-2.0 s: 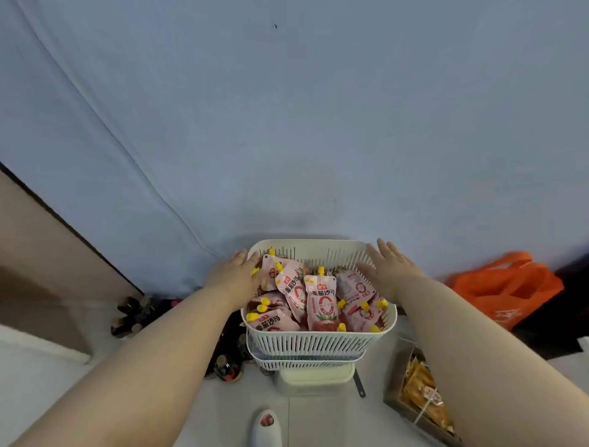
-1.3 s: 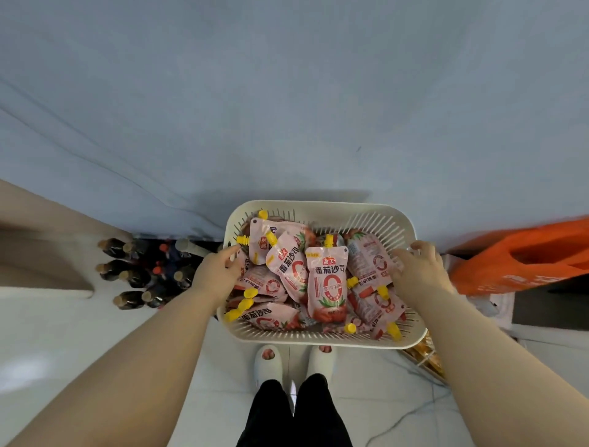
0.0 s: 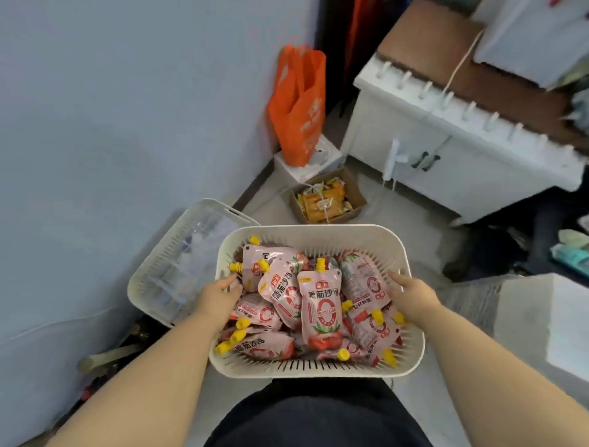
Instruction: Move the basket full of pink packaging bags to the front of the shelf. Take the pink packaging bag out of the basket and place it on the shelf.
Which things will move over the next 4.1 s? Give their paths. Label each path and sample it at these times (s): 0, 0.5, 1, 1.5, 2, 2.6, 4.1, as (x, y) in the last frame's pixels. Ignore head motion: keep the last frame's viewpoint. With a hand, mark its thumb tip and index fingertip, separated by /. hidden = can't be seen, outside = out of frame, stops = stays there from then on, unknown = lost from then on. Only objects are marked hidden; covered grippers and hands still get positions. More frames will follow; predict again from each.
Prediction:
white slotted plastic basket: (317, 301) (460, 438) outside outside outside outside outside
pink ketchup pouch with yellow cap: (321, 308) (321, 308) (321, 308) (321, 308) (321, 308) (321, 308) outside
left hand: (242, 283)/(235, 271) (367, 347)/(361, 334) outside outside outside outside outside
right hand: (390, 284)/(387, 269) outside/(509, 446) outside outside outside outside outside

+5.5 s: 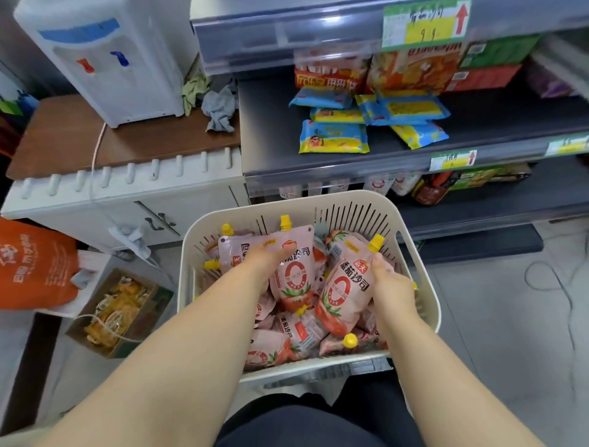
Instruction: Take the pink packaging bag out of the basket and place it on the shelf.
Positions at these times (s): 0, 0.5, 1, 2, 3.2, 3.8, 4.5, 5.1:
pink ketchup pouch with yellow cap: (294, 265) (295, 271) (305, 272) outside outside outside outside outside
pink ketchup pouch with yellow cap: (348, 288) (341, 293) (336, 298) outside outside outside outside outside
left hand: (297, 241)/(275, 246) (304, 244)/(283, 253) (309, 255)/(290, 276) outside outside outside outside outside
right hand: (374, 251)/(363, 271) (353, 262)/(351, 274) (346, 271)/(346, 281) outside outside outside outside outside

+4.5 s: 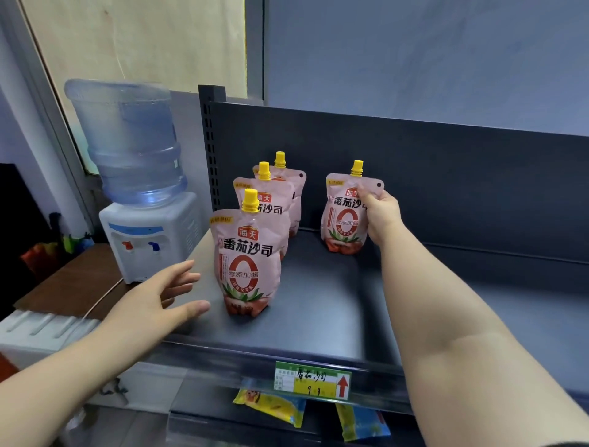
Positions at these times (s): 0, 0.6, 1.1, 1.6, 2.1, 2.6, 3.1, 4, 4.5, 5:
left hand: (208, 307)/(200, 262) (222, 312)/(207, 263) (201, 364)/(206, 292) outside/(162, 426) outside outside outside outside outside outside
right hand: (357, 186)/(354, 189) (364, 194)/(391, 176) (304, 284)/(320, 229) outside/(175, 427) outside outside outside outside outside outside

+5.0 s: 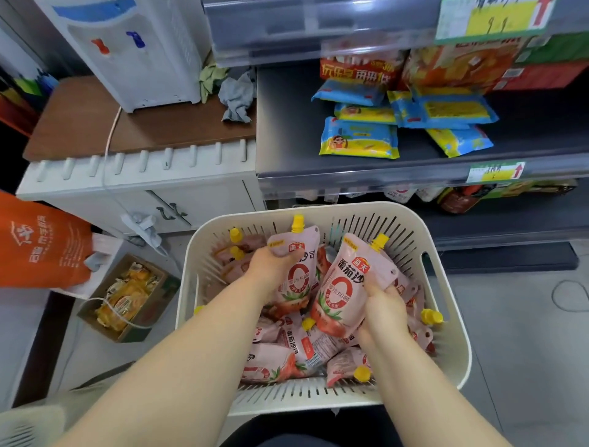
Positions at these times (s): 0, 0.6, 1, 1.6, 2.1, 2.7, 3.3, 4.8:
pink ketchup pouch with yellow cap: (350, 287) (350, 290) (348, 290) (346, 288) (334, 289) (345, 281) (510, 98) outside
pink ketchup pouch with yellow cap: (294, 270) (293, 280) (292, 280) (294, 280) (296, 279) (297, 272) (336, 124) outside
left hand: (302, 248)/(289, 247) (284, 297)/(286, 267) (281, 300)/(282, 267) (268, 284)/(277, 280) (314, 258)/(293, 253) (302, 242)/(298, 244) (350, 54)/(358, 28) unknown
right hand: (368, 270)/(362, 268) (372, 276)/(365, 276) (371, 276)/(363, 277) (370, 271)/(362, 270) (340, 266)/(344, 266) (345, 248)/(343, 251) outside outside

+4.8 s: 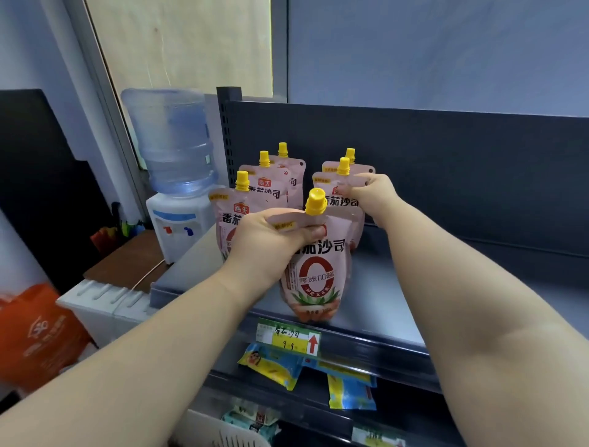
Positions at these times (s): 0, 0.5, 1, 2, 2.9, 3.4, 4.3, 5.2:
pink ketchup pouch with yellow cap: (340, 205) (340, 198) (349, 191) stops
pink ketchup pouch with yellow cap: (315, 265) (325, 259) (327, 249) stops
left hand: (321, 228)/(322, 217) (341, 231)/(346, 215) (331, 214)/(333, 208) (296, 210)/(308, 168) (167, 406)/(192, 354) outside/(134, 446) outside outside
right hand: (336, 188)/(338, 185) (352, 187)/(357, 174) (371, 215)/(364, 216) (355, 232)/(388, 188) (176, 408)/(211, 346) outside outside outside

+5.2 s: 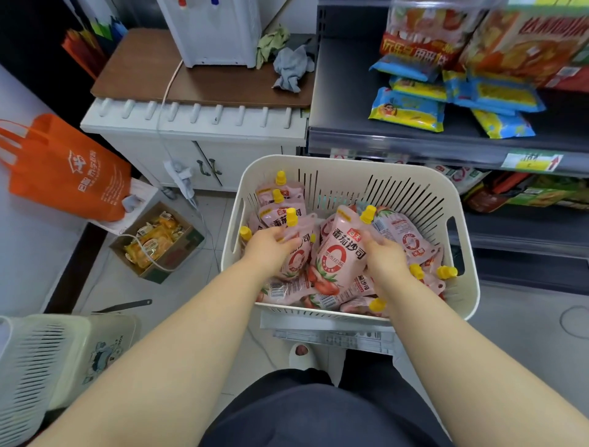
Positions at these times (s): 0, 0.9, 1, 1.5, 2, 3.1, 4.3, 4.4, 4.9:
pink ketchup pouch with yellow cap: (341, 253) (347, 250) (347, 251) (359, 250) (353, 254) outside hidden hidden hidden
pink ketchup pouch with yellow cap: (295, 247) (306, 246) (308, 246) (309, 250) (311, 250) (563, 77) hidden hidden hidden
left hand: (302, 238)/(285, 227) (305, 234)/(300, 226) (306, 235)/(303, 225) (309, 238)/(304, 228) (311, 225)/(304, 228) outside unknown
right hand: (360, 230)/(357, 236) (348, 225)/(341, 227) (345, 228)/(350, 226) (373, 224)/(375, 242) (349, 226)/(360, 231) outside unknown

